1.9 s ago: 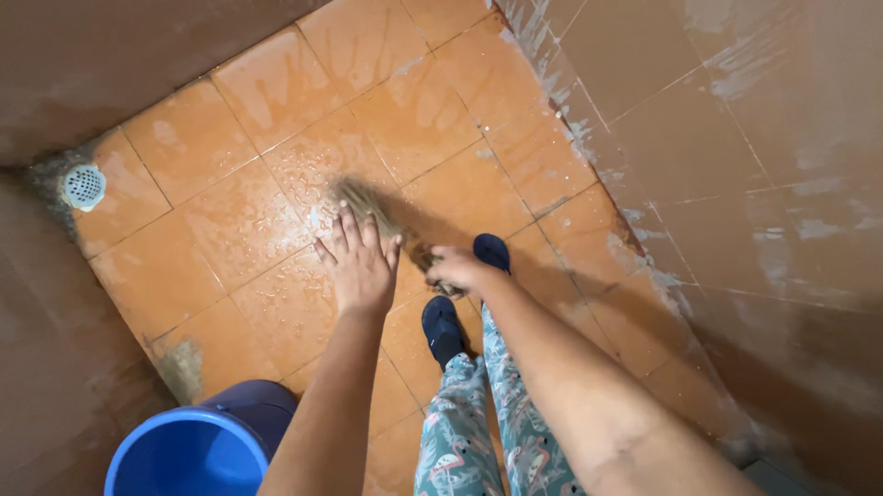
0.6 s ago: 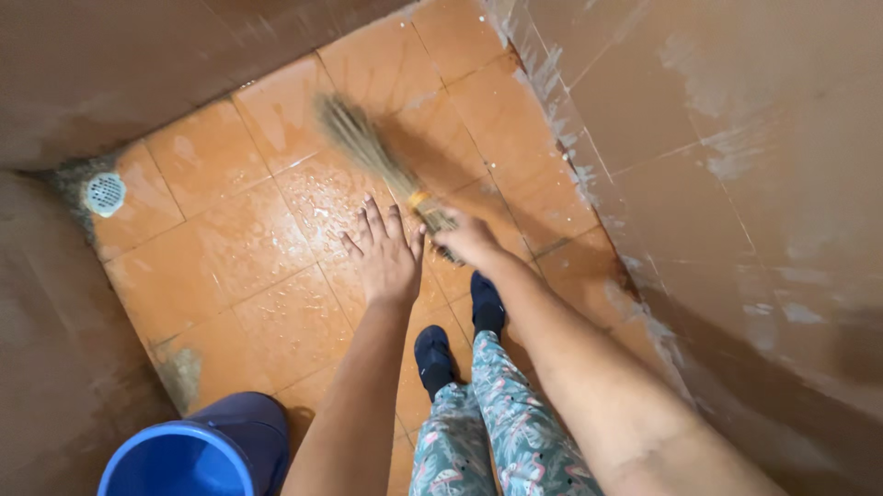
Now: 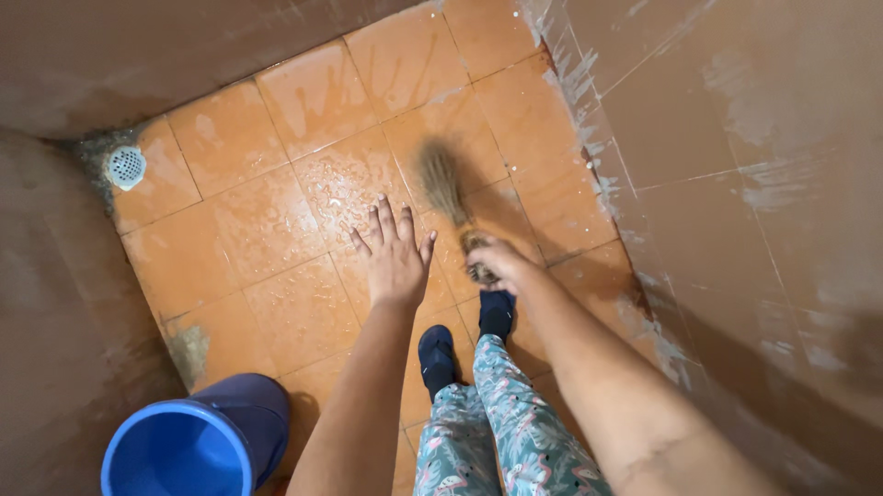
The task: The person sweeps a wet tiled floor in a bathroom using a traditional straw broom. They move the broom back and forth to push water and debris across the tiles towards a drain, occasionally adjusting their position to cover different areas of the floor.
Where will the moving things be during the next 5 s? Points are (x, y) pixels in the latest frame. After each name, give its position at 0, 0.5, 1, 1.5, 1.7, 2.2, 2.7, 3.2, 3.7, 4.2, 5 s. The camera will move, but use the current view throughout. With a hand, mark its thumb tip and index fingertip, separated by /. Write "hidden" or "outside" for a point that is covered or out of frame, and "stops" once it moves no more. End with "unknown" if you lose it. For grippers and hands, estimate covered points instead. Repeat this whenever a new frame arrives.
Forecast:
straw broom with yellow band: (453, 207) (455, 141) (435, 191) (485, 137) (537, 157) (378, 203) (547, 152) (380, 212) (520, 166) (359, 214) (388, 213)
left hand: (432, 233)/(402, 206) (427, 233)/(398, 208) (424, 229)/(394, 204) (419, 225)/(389, 201) (418, 223)/(387, 201) (416, 224)/(384, 199) (417, 220)/(385, 198) (413, 213)/(382, 189) (417, 218)/(387, 195) (422, 211)/(391, 188) (418, 210)/(387, 189)
right hand: (467, 261)/(467, 241) (466, 222)/(474, 191) (446, 246)/(442, 223) (484, 206)/(496, 176) (525, 207)/(537, 179) (423, 238)/(411, 211) (528, 204)/(540, 180) (420, 249)/(411, 230) (508, 212)/(510, 197) (422, 253)/(418, 248) (436, 250)/(423, 222)

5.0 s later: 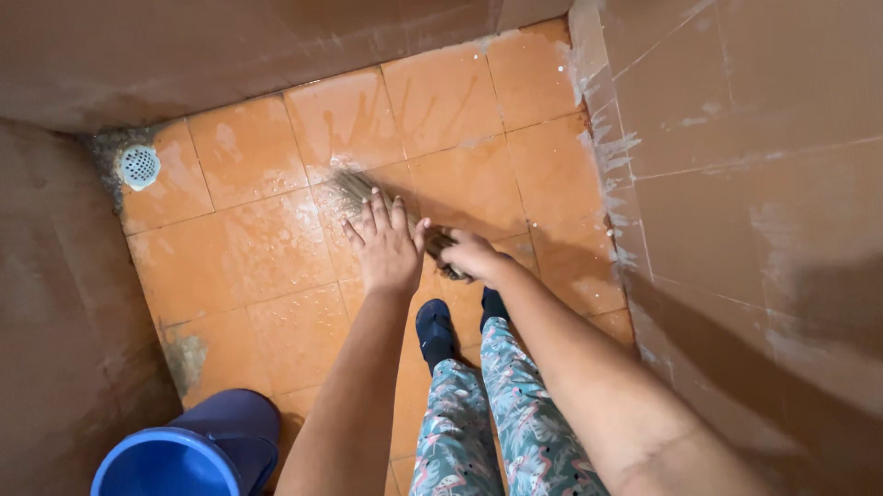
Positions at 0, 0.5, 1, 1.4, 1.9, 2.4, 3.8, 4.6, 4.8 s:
straw broom with yellow band: (395, 220) (528, 148) (381, 219) (484, 149) (407, 179) (473, 133) (462, 179) (399, 171) (409, 204)
left hand: (425, 221)/(395, 198) (424, 220)/(392, 197) (414, 218)/(383, 197) (410, 215)/(378, 194) (396, 224)/(363, 206) (388, 221)/(355, 205) (337, 244)/(305, 233) (313, 255)/(285, 249) (311, 264)/(283, 258)
right hand: (441, 261)/(429, 231) (510, 210)/(523, 192) (427, 257)/(419, 230) (486, 217)/(504, 185) (438, 239)/(435, 213) (485, 195)/(497, 165) (454, 220)/(458, 221) (404, 239)/(425, 204) (403, 253)/(412, 234)

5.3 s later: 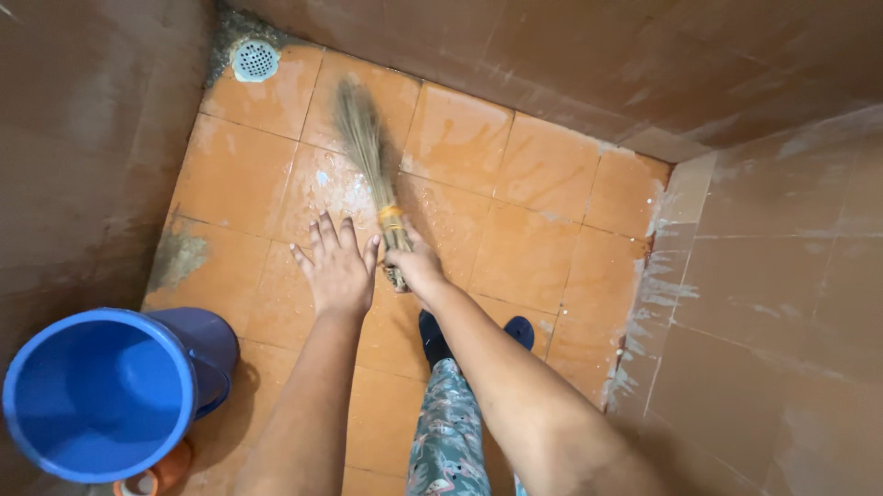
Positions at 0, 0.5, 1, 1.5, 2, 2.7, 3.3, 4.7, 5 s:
straw broom with yellow band: (378, 179) (441, 215) (378, 172) (379, 223) (475, 226) (384, 234) (521, 224) (327, 303) (412, 255)
left hand: (375, 239)/(343, 218) (355, 237)/(324, 220) (354, 247)/(321, 236) (378, 293)/(341, 286) (410, 309)/(374, 305) (401, 332)/(356, 334) (399, 342)/(351, 340) (376, 400)/(337, 399) (376, 401)/(337, 400)
right hand: (387, 257)/(406, 216) (418, 251)/(438, 228) (382, 239)/(396, 202) (400, 263)/(393, 235) (458, 285)/(477, 250) (409, 307)/(416, 250) (490, 280)/(511, 253) (362, 342)/(373, 294) (397, 325)/(415, 285)

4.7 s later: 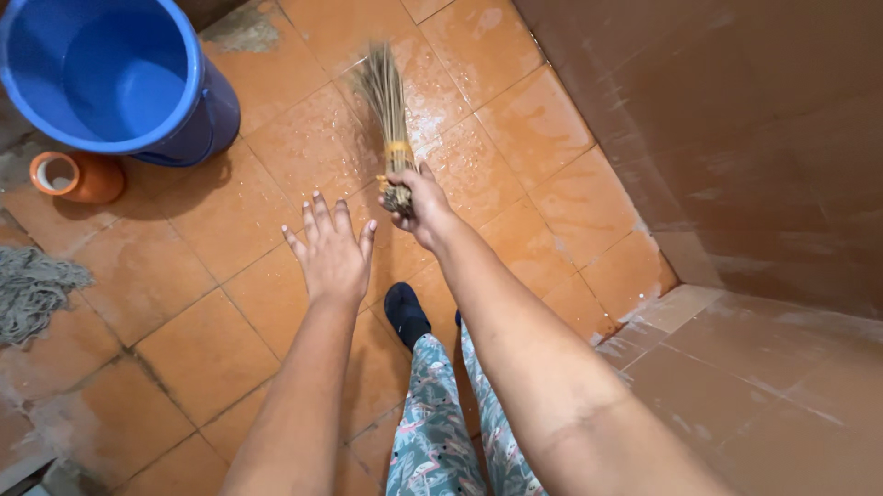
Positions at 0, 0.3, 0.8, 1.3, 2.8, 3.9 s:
straw broom with yellow band: (393, 130) (482, 156) (425, 169) (517, 198) (410, 117) (466, 131)
left hand: (372, 225)/(338, 201) (372, 225)/(337, 201) (371, 224)/(337, 200) (371, 224)/(337, 200) (363, 224)/(327, 205) (352, 225)/(313, 208)
right hand: (395, 178)/(423, 161) (425, 195)/(457, 184) (421, 212)/(426, 193) (456, 217)/(479, 214) (405, 178)/(421, 150) (433, 171)/(449, 162)

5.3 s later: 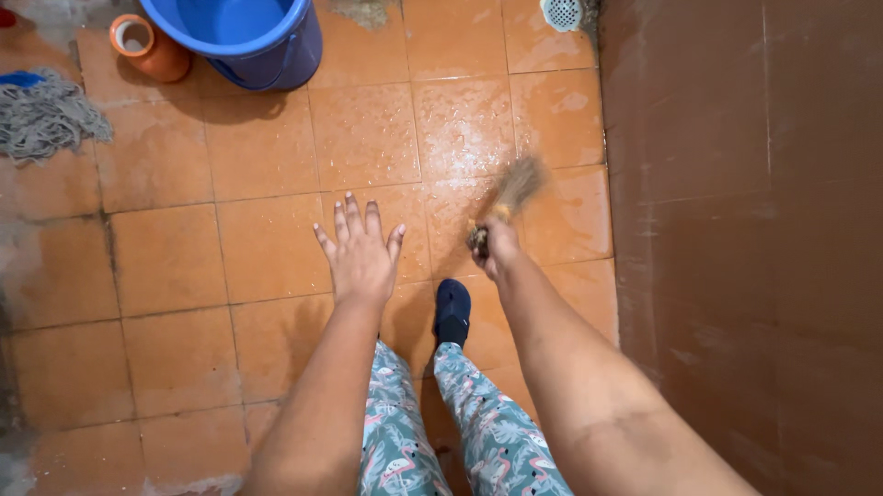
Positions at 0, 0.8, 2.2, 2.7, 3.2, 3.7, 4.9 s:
straw broom with yellow band: (506, 203) (484, 235) (375, 284) (292, 354) (442, 198) (360, 330) (430, 224)
left hand: (400, 228)/(368, 202) (369, 237)/(335, 213) (303, 324)/(261, 317) (332, 310)/(289, 295) (331, 311)/(289, 300) stops
right hand: (480, 218)/(479, 224) (453, 234)/(452, 240) (444, 296)/(419, 291) (391, 341)/(361, 349) (486, 251)/(467, 226) (436, 321)/(411, 328) (508, 222)/(493, 222)

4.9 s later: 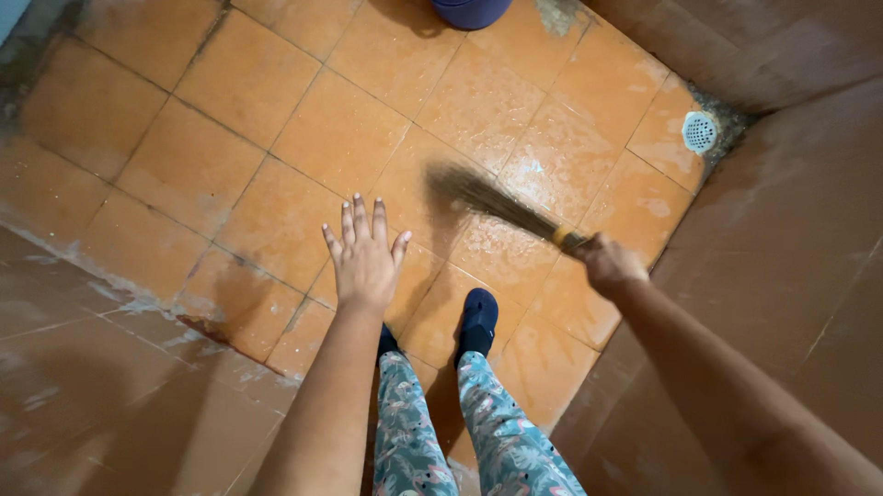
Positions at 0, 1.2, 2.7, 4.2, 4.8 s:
straw broom with yellow band: (516, 212) (528, 162) (515, 200) (354, 195) (516, 138)
left hand: (408, 233)/(376, 200) (401, 246)/(385, 202) (396, 235)/(369, 197) (379, 236)/(350, 205) (361, 233)/(330, 203)
right hand: (588, 260)/(571, 249) (597, 253)/(570, 221) (581, 269)/(560, 234) (442, 273)/(414, 245) (544, 207)/(534, 174)

